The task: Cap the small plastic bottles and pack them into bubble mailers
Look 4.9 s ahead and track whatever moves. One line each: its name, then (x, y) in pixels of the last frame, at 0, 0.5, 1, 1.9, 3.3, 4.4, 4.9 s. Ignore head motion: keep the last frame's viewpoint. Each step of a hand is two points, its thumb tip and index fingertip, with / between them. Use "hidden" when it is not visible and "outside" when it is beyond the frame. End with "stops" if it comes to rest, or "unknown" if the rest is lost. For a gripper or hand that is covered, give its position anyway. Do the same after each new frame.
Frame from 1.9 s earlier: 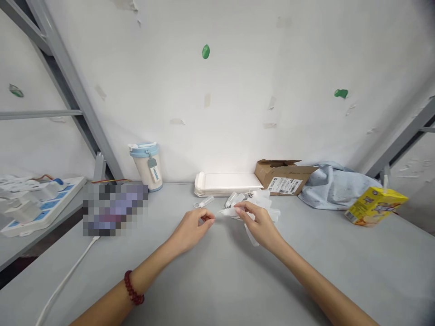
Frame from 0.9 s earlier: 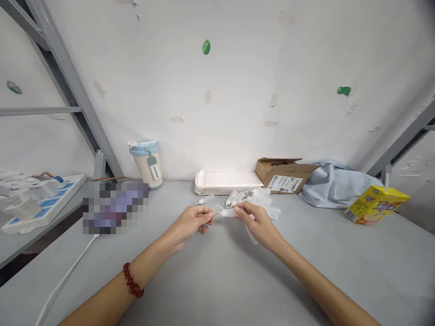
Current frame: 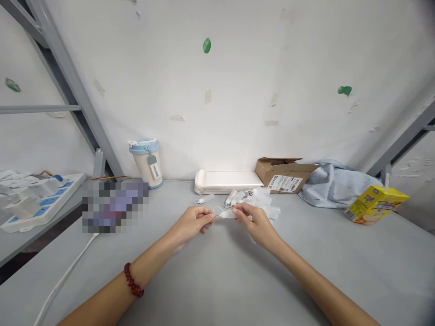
small translucent plastic bottle with white cap: (227, 215) (226, 217) (225, 218) (224, 220) (224, 225) (226, 219) (223, 217)
left hand: (216, 214)/(214, 221) (218, 215)/(213, 225) (218, 216)/(215, 228) (217, 215)/(215, 226) (218, 227)/(215, 235) (214, 221)/(215, 228) (216, 219)/(213, 228)
right hand: (235, 209)/(232, 216) (233, 212)/(229, 219) (233, 213)/(229, 223) (227, 220)/(224, 228) (228, 223)/(223, 223) (230, 218)/(226, 219) (231, 217)/(228, 214)

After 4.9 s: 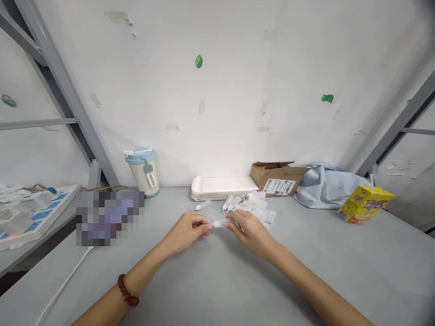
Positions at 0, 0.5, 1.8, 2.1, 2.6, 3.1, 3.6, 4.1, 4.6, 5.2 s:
small translucent plastic bottle with white cap: (220, 223) (203, 209) (202, 213) stops
small translucent plastic bottle with white cap: hidden hidden (238, 226) (234, 224) (233, 213) (228, 217) (227, 219) (224, 222) (227, 217) (224, 222)
left hand: (213, 225)/(210, 234) (198, 215)/(190, 225) (193, 214)/(193, 208) (196, 216)/(198, 213) (213, 218)/(215, 223) (217, 220)/(215, 230) (216, 218)/(213, 229) (216, 221)/(210, 233) (215, 219)/(210, 230) (215, 222)/(212, 232)
right hand: (227, 222)/(225, 220) (247, 222)/(254, 232) (244, 233)/(242, 231) (234, 226)/(235, 222) (237, 207)/(237, 214) (233, 213)/(232, 216) (232, 213)/(231, 218) (229, 217)/(227, 222) (232, 214)/(229, 216) (228, 217)/(224, 222)

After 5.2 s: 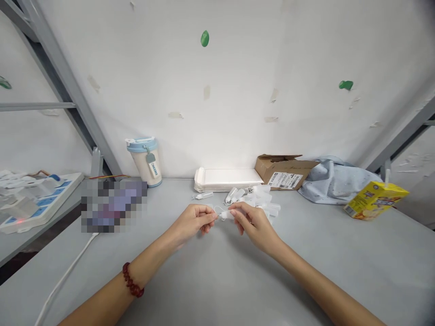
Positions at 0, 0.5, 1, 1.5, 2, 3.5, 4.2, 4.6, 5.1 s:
small translucent plastic bottle with white cap: (228, 215) (228, 215) (227, 215) (227, 215) (206, 195) (209, 199) stops
small translucent plastic bottle with white cap: hidden hidden hidden hidden hidden (239, 203) (232, 212) (231, 214) (231, 217)
left hand: (219, 214)/(215, 223) (218, 215)/(213, 225) (218, 213)/(212, 224) (221, 213)/(216, 222) (197, 196)/(196, 202) (214, 211)/(216, 206) (220, 213)/(220, 225) stops
right hand: (233, 210)/(228, 214) (232, 212)/(226, 217) (232, 212)/(226, 215) (233, 211)/(227, 214) (241, 209)/(238, 208) (241, 204)/(233, 203) (238, 207)/(231, 209) (235, 209)/(229, 212) (234, 210)/(228, 214)

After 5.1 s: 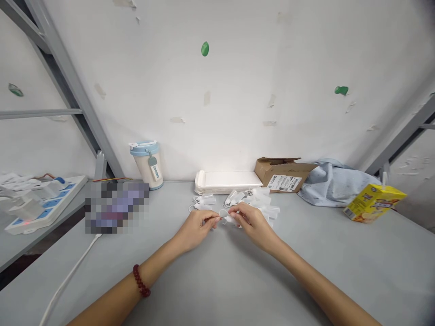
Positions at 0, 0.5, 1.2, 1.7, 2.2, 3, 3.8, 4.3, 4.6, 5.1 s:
small translucent plastic bottle with white cap: (230, 219) (231, 223) (230, 225) (232, 221) (230, 217) (228, 216) (210, 206) (207, 211) (209, 211) hidden
small translucent plastic bottle with white cap: hidden hidden hidden hidden hidden hidden hidden (242, 224) (242, 224) (236, 214)
left hand: (219, 218)/(219, 229) (219, 223)/(220, 234) (219, 226)/(217, 239) (226, 231)/(227, 230) (221, 218)/(222, 224) (219, 217)/(217, 225) (202, 203)/(198, 209) (200, 210)/(196, 218) (202, 209)/(195, 217) (215, 211)/(216, 216)
right hand: (233, 213)/(228, 216) (231, 216)/(229, 222) (230, 217)/(227, 223) (233, 213)/(230, 218) (232, 212)/(230, 214) (236, 215)/(229, 216) (236, 226)/(233, 211) (242, 228)/(239, 222) (241, 225)/(241, 226) (234, 218)/(234, 217)

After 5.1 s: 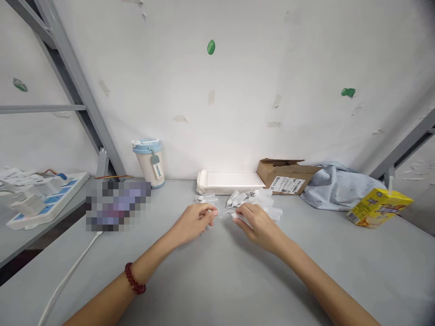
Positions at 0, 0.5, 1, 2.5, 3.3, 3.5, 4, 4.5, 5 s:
small translucent plastic bottle with white cap: (238, 216) (235, 219) (234, 221) (233, 227) (229, 213) (229, 216) (228, 217) (229, 214) (226, 218)
left hand: (218, 212)/(218, 217) (222, 215)/(221, 222) (223, 217)/(223, 224) (225, 226)/(225, 235) (218, 213)/(217, 220) (219, 216)/(217, 224) (220, 218)/(219, 226) (220, 216)/(218, 224) (218, 219)/(212, 228)
right hand: (237, 219)/(236, 218) (234, 223)/(233, 222) (233, 225)/(233, 224) (232, 229)/(231, 232) (238, 216)/(231, 213) (239, 217)/(230, 215) (240, 219)/(230, 216) (240, 217)/(230, 213) (235, 221)/(230, 214)

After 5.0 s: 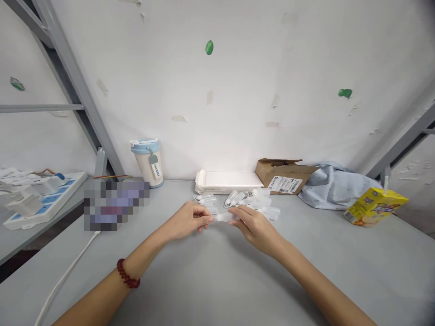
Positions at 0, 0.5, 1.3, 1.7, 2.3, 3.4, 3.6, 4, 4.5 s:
small translucent plastic bottle with white cap: (224, 217) (212, 218) (211, 218) (211, 218) (212, 218) (214, 219) hidden hidden hidden
left hand: (216, 219)/(210, 227) (204, 219)/(196, 227) (204, 219)/(190, 225) (206, 219)/(192, 225) (206, 220)/(192, 226) (214, 217)/(206, 228) (220, 214)/(221, 218) (219, 215)/(217, 223) (219, 213)/(216, 223)
right hand: (233, 220)/(227, 213) (244, 209)/(236, 204) (241, 209)/(234, 200) (239, 210)/(234, 203) (238, 211)/(235, 206) (234, 210)/(238, 207) (232, 214)/(236, 210) (231, 219)/(233, 212) (229, 222)/(231, 215)

